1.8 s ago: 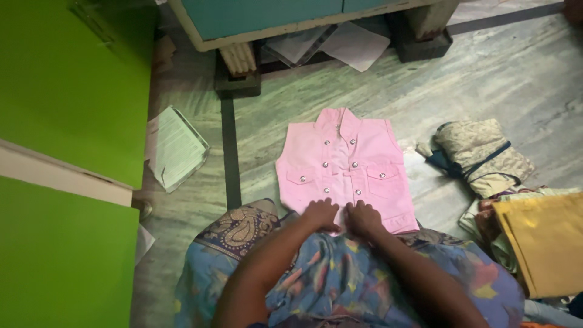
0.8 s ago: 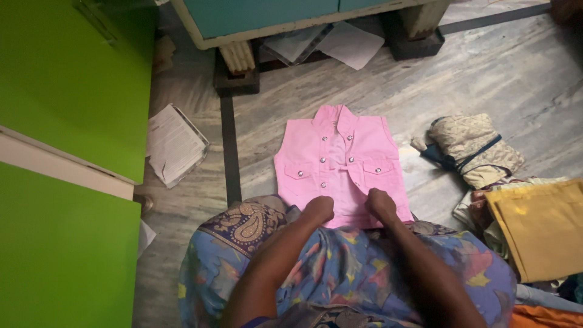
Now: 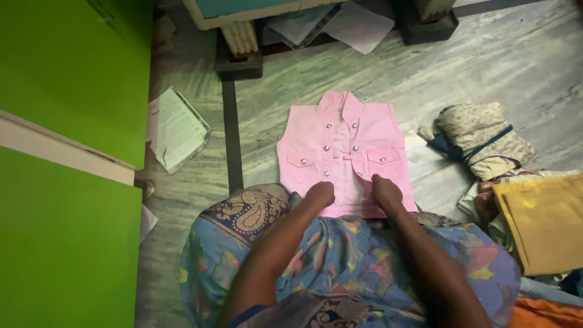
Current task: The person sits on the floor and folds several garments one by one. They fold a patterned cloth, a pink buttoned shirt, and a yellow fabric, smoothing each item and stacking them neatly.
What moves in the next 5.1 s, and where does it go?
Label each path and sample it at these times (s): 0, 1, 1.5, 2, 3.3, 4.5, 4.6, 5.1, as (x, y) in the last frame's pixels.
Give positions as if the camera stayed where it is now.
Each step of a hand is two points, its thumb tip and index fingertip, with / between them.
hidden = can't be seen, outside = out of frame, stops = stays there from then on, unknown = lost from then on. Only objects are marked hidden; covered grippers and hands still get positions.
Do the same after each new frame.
left hand: (328, 195)/(328, 195) (297, 157)/(294, 154) (282, 155)/(278, 150) (272, 150)/(269, 145) (298, 168)/(290, 160) (302, 161)/(294, 153) (299, 155)/(289, 148) (293, 146)/(271, 144)
right hand: (376, 187)/(376, 184) (410, 169)/(407, 164) (413, 175)/(411, 169) (411, 176)/(411, 167) (390, 189)/(391, 178) (392, 168)/(411, 146) (393, 164)/(413, 146) (396, 144)/(407, 141)

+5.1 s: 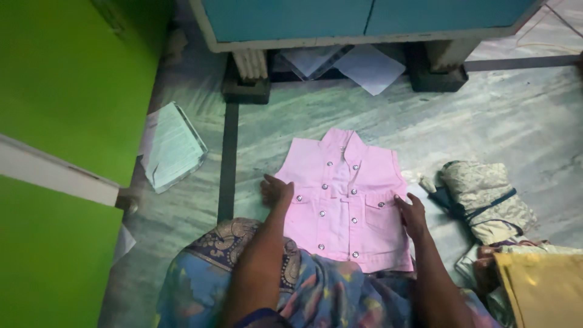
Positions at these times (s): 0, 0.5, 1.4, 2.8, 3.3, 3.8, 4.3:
pink sleeveless buttoned shirt: (343, 202) (366, 181) (367, 177) (363, 183) stops
left hand: (292, 183)/(269, 178) (310, 154)/(282, 136) (305, 213)/(294, 202) (303, 217)/(302, 215) (307, 211)/(298, 205) (303, 214)/(297, 208) (303, 212)/(301, 206)
right hand: (396, 197)/(407, 194) (437, 179)/(453, 170) (413, 226)/(432, 214) (348, 233)/(349, 231) (342, 238)/(341, 229) (343, 239)/(340, 234) (343, 240)/(340, 233)

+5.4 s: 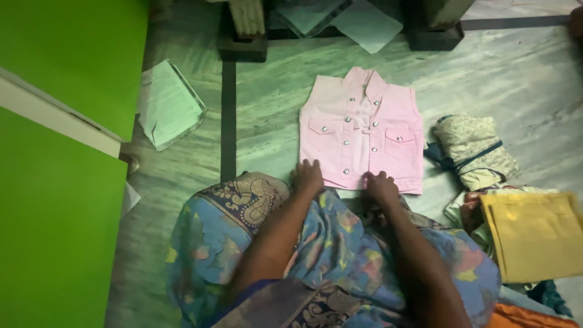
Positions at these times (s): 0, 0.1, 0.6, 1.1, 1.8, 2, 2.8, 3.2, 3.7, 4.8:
pink sleeveless buttoned shirt: (362, 134) (361, 135) (358, 132) (358, 134) (356, 137) (355, 131) (356, 132) (356, 144) (355, 143) (392, 161)
left hand: (317, 171)/(314, 164) (309, 166)/(304, 161) (308, 168)/(297, 158) (309, 152)/(299, 147) (311, 158)/(296, 149) (329, 157)/(321, 143) (294, 152)/(280, 144) (332, 182)/(323, 162) (347, 200)/(348, 182) (209, 90)/(207, 91)
right hand: (366, 184)/(366, 176) (368, 182)/(367, 178) (362, 174)/(361, 166) (402, 169)/(408, 162) (399, 178)/(399, 180) (380, 153)/(388, 143) (427, 172)/(425, 174) (381, 172)/(391, 159) (379, 169)/(407, 154) outside/(577, 140)

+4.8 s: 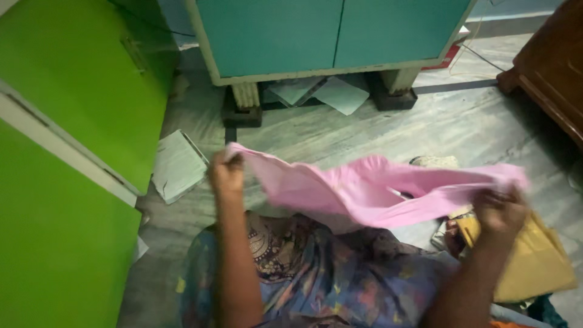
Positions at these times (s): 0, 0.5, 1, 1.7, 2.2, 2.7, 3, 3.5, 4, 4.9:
pink sleeveless buttoned shirt: (369, 193) (365, 213) (385, 276) (356, 314) (367, 234) (397, 134) (347, 183) (342, 195) (339, 197) (333, 182)
left hand: (223, 151)/(221, 152) (196, 134)/(201, 131) (144, 301)/(144, 273) (331, 247)/(318, 234) (313, 148)/(307, 151) (313, 122)/(311, 109) (293, 170)/(297, 166) (288, 163)/(287, 156) (286, 169)/(287, 159) (297, 149)/(300, 133)
right hand: (517, 173)/(505, 165) (557, 94)/(556, 84) (497, 136)/(508, 123) (379, 242)/(380, 224) (443, 164)/(443, 164) (472, 145)/(472, 150) (409, 192)/(406, 188) (401, 175)/(403, 171) (392, 192)/(391, 189) (396, 156)/(388, 145)

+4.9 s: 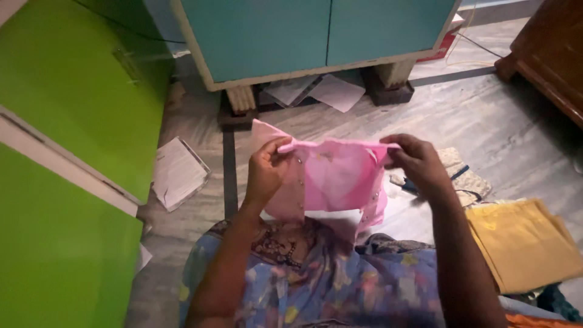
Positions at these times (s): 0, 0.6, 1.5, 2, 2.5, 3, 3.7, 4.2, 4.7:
pink sleeveless buttoned shirt: (328, 182) (351, 191) (327, 201) (289, 195) (290, 190) (299, 186) (342, 158) (336, 164) (345, 165)
left hand: (290, 152)/(291, 135) (286, 157)/(279, 146) (273, 147)/(276, 136) (254, 115)/(254, 112) (244, 115)/(244, 107) (233, 112)/(231, 105) (293, 113)/(276, 119) (285, 92)/(292, 100) (281, 121)/(278, 120)
right hand: (389, 152)/(381, 141) (427, 169)/(440, 161) (406, 196)/(393, 167) (357, 219)/(352, 207) (355, 205)/(343, 206) (367, 170)/(371, 162) (452, 111)/(459, 110) (422, 112)/(416, 110) (455, 98)/(460, 97)

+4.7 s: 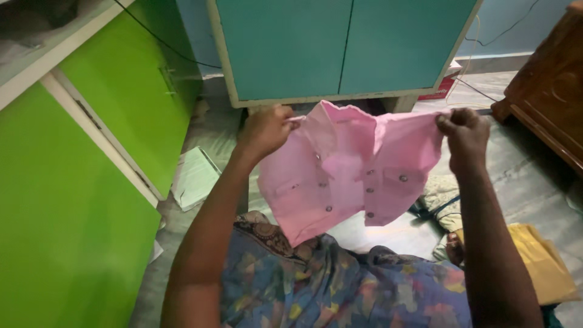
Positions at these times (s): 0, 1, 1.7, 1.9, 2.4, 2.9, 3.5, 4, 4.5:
pink sleeveless buttoned shirt: (346, 169) (345, 166) (348, 174) (344, 179) (334, 186) (311, 162) (290, 170) (333, 163) (341, 211)
left hand: (296, 125)/(293, 125) (286, 84)/(274, 88) (353, 108)/(351, 102) (354, 116)/(352, 101) (335, 124)/(341, 111) (310, 96)/(313, 88) (266, 105)/(268, 101) (274, 153)/(276, 148) (271, 218)/(274, 214)
right hand: (440, 120)/(443, 119) (447, 96)/(450, 100) (356, 119)/(364, 106) (367, 125)/(365, 105) (343, 146)/(356, 106) (338, 217)/(368, 191) (347, 219)/(348, 212) (396, 180)/(397, 168) (397, 237)/(395, 227)

